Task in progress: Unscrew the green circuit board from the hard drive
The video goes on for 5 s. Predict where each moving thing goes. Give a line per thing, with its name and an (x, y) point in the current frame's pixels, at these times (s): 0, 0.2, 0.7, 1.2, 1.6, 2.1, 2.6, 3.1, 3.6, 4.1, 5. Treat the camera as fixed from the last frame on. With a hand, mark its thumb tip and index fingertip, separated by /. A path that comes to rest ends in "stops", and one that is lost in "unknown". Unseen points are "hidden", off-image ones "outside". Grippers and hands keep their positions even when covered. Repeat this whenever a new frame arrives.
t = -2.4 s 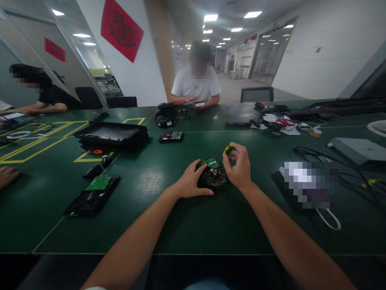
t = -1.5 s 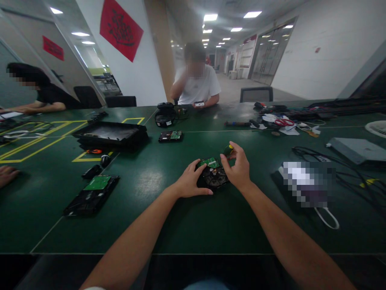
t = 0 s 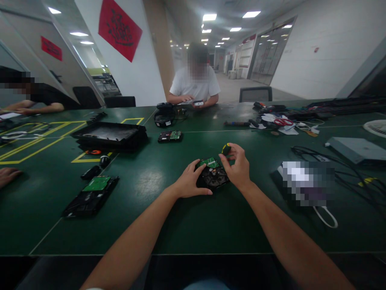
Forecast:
black hard drive with green circuit board: hidden (212, 173) (212, 174) (212, 174) (212, 174) (212, 174) (214, 174) (215, 172) (211, 170) (208, 172) (201, 171)
yellow and black screwdriver: (226, 150) (226, 149) (226, 149) (226, 150) (236, 148) (240, 159) (233, 162) (234, 162) (236, 162) (236, 163) (220, 171)
right hand: (221, 156)/(229, 143) (223, 155)/(230, 142) (224, 156)/(230, 141) (222, 156)/(231, 141) (229, 154)/(242, 139) (236, 156)/(238, 158) (230, 161)/(230, 159) (233, 161)/(233, 160) (233, 162)/(234, 161) (234, 163)/(234, 162) (216, 170)/(216, 170)

